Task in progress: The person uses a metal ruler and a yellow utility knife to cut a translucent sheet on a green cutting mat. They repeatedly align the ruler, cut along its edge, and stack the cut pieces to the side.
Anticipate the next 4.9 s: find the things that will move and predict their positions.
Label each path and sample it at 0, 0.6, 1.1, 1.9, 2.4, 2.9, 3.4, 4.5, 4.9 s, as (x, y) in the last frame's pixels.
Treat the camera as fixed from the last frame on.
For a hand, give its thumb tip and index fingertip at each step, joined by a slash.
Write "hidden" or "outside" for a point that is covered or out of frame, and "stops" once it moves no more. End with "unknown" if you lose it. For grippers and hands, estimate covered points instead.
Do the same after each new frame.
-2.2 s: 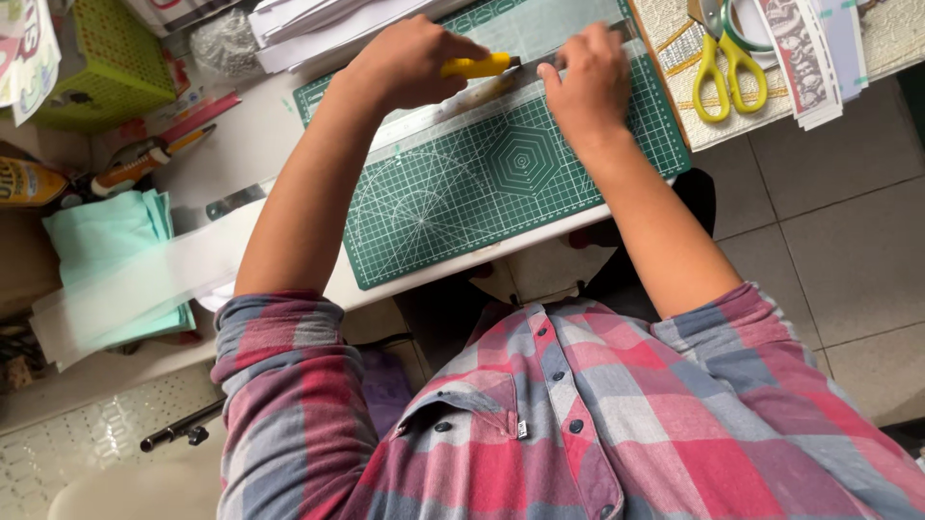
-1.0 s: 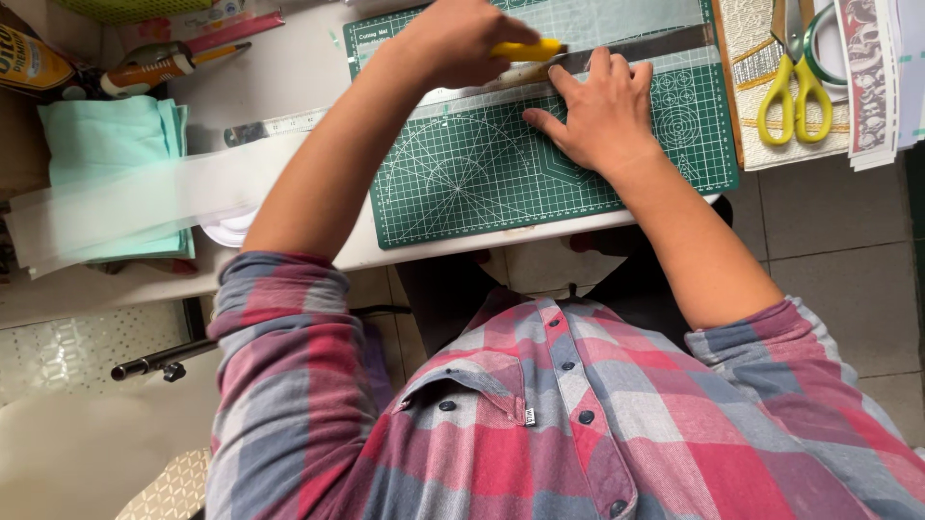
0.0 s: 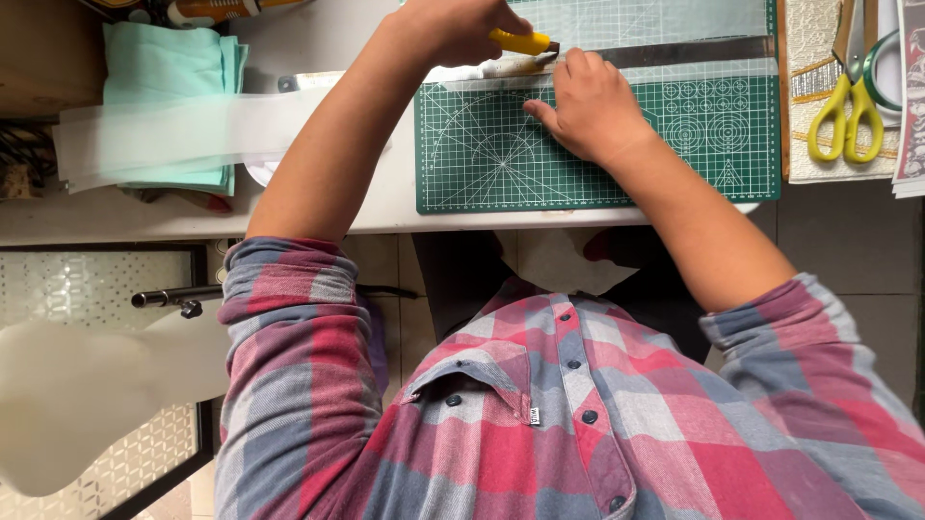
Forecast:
yellow utility knife: (512, 39) (493, 40) (433, 46) (428, 43) (431, 39) (363, 43) (367, 19) stops
wide translucent strip: (596, 23) (596, 23) (596, 23) (596, 23) (596, 23) (596, 23) (596, 23) (365, 50) (231, 123)
left hand: (494, 49)/(525, 26) (477, 53)/(505, 27) (418, 55)/(444, 30) (417, 57)/(440, 28) (425, 49)/(445, 24) (356, 57)/(376, 30) (361, 34)/outside (221, 52)/(172, 37) (113, 123)/(39, 112)
right hand: (523, 107)/(554, 72) (494, 111)/(523, 72) (478, 111)/(518, 75) (454, 133)/(462, 66) (454, 138)/(470, 69) (449, 122)/(469, 69) (534, 78)/(556, 37) (520, 42)/(521, 29) (362, 91)/(368, 69)

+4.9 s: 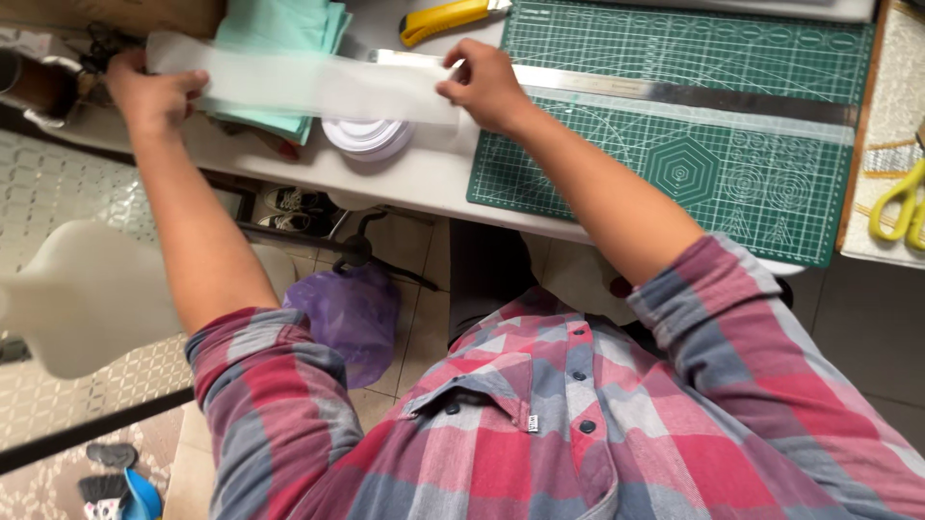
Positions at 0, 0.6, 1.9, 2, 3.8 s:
narrow translucent strip: (676, 113) (694, 116) (458, 100) (409, 87) outside
left hand: (211, 62)/(153, 39) (576, 127)/(554, 92) (310, 40)/(313, 39) unknown
right hand: (435, 80)/(445, 61) (623, 158)/(660, 125) (573, 139)/(567, 143) (549, 126)/(545, 131) (471, 11)/(474, 8)

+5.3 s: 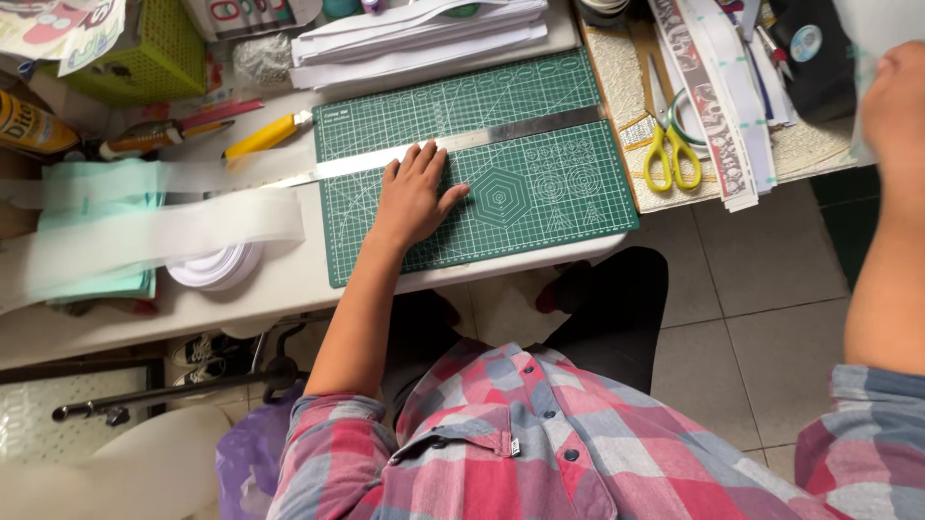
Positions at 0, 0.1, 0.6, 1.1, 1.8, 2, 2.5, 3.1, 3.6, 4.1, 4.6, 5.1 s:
long metal ruler: (390, 156) (390, 156) (390, 156) (390, 156) (390, 156) (390, 156) (418, 152) (405, 149) (268, 126) (108, 95) (369, 135) (403, 130)
large translucent sheet: (885, 43) (874, 71) (710, 79) (446, 91) (439, 171) (445, 172) (455, 170) (459, 167) (455, 163) (466, 170) (469, 177) (470, 160)
left hand: (466, 189)/(441, 148) (466, 193)/(440, 153) (473, 189)/(449, 145) (336, 99)/(242, 45) (360, 294)/(348, 262) (371, 283)/(355, 258) (288, 181)/(290, 177) (289, 175)/(300, 155) (176, 155)/(166, 123) (110, 186)/(96, 157) (277, 181)/(269, 158) (307, 168)/(301, 141)
right hand: (851, 90)/(883, 66) (848, 66)/(876, 41) unknown

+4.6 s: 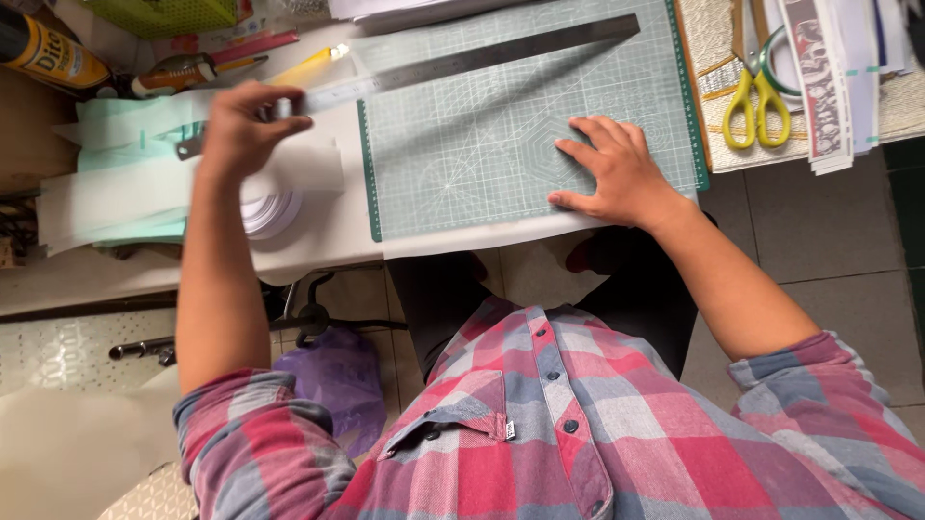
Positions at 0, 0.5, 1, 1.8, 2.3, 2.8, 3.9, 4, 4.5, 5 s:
yellow utility knife: (305, 69) (305, 69) (305, 69) (305, 69) (305, 69) (305, 69) (305, 69) (305, 69) (305, 69) (280, 44)
long metal ruler: (412, 75) (450, 70) (440, 57) (448, 50) (445, 50) (444, 51) (447, 46) (448, 47) stops
large translucent sheet: (528, 127) (529, 107) stops
left hand: (311, 125)/(302, 99) (342, 112)/(335, 80) (416, 105)/(385, 80) (413, 93)/(387, 75) (414, 97)/(389, 77) (417, 96)/(391, 78) (411, 95)/(387, 77) (412, 95)/(387, 76) (414, 94)/(390, 76) (310, 24)/(311, 7)
right hand: (554, 201)/(560, 145) (560, 104)/(584, 63) (569, 82)/(602, 36) (580, 75)/(612, 26) (579, 75)/(611, 25) (582, 74)/(615, 22) (574, 75)/(606, 28) (575, 73)/(606, 27) (580, 73)/(609, 29) (569, 55)/(611, 23)

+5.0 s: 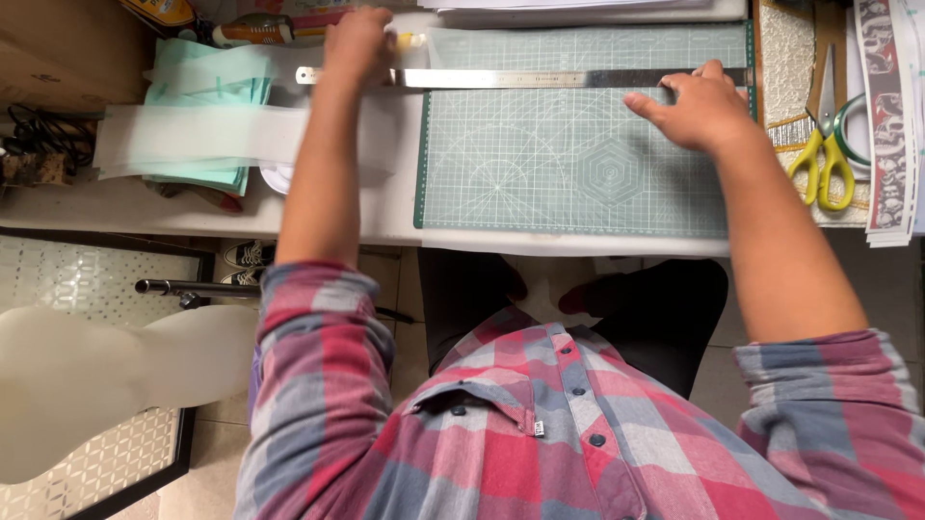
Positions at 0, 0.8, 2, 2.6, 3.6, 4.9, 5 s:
yellow utility knife: (379, 45) outside (453, 64) (490, 98) (602, 36) (696, 47) (686, 45)
left hand: (402, 30)/(405, 16) (399, 4)/outside (451, 86)/(443, 51) (471, 110)/(470, 81) (586, 67)/(585, 41) (678, 65)/(712, 45) (670, 64)/(705, 43)
right hand: (626, 102)/(668, 80) (611, 84)/(660, 75) (639, 96)/(646, 93) (642, 91)/(644, 89) (642, 82)/(658, 84) (638, 86)/(675, 89) (640, 87)/(678, 89)

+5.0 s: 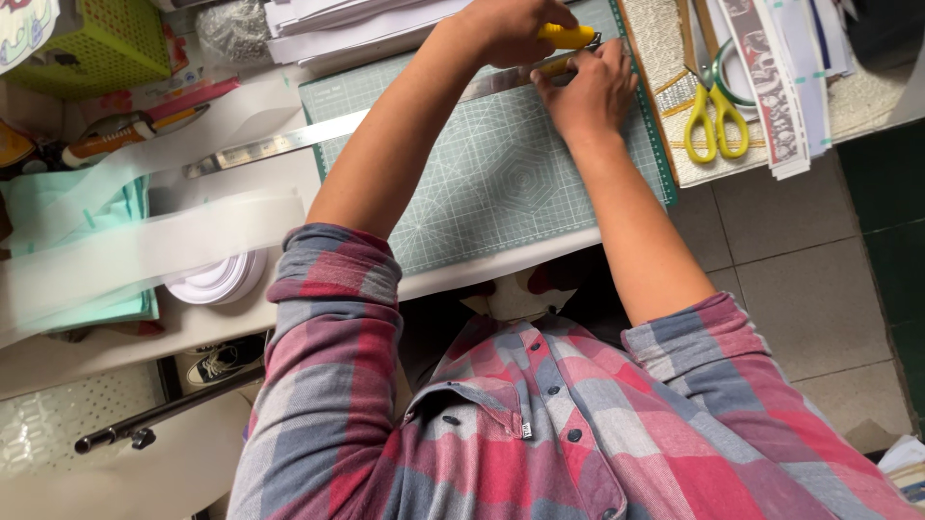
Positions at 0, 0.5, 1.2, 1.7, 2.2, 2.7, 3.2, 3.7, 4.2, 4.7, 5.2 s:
yellow utility knife: (561, 36) (462, 66) (464, 64) (390, 83) (394, 83) (360, 91) (346, 94) (339, 97) (251, 106) (220, 110) (220, 110)
translucent strip with uneven edge: hidden hidden hidden hidden hidden hidden hidden hidden (469, 52) (467, 53) (427, 57)
left hand: (555, 49)/(580, 20) (454, 81)/(479, 53) (449, 79)/(476, 53) (379, 98)/(404, 71) (380, 97)/(406, 69) (347, 107)/(371, 79) (332, 103)/(353, 78) (325, 103)/(343, 80) (245, 121)/(247, 88) (311, 80)/(284, 84) (346, 50)/(329, 45)
right hand: (534, 75)/(570, 67) (535, 74)/(570, 76) (493, 111)/(493, 80) (486, 113)/(498, 82) (454, 122)/(455, 87) (440, 142)/(451, 92) (408, 150)/(440, 99) (401, 173)/(399, 102) (398, 170)/(397, 103) (477, 104)/(492, 59) (409, 152)/(399, 130)

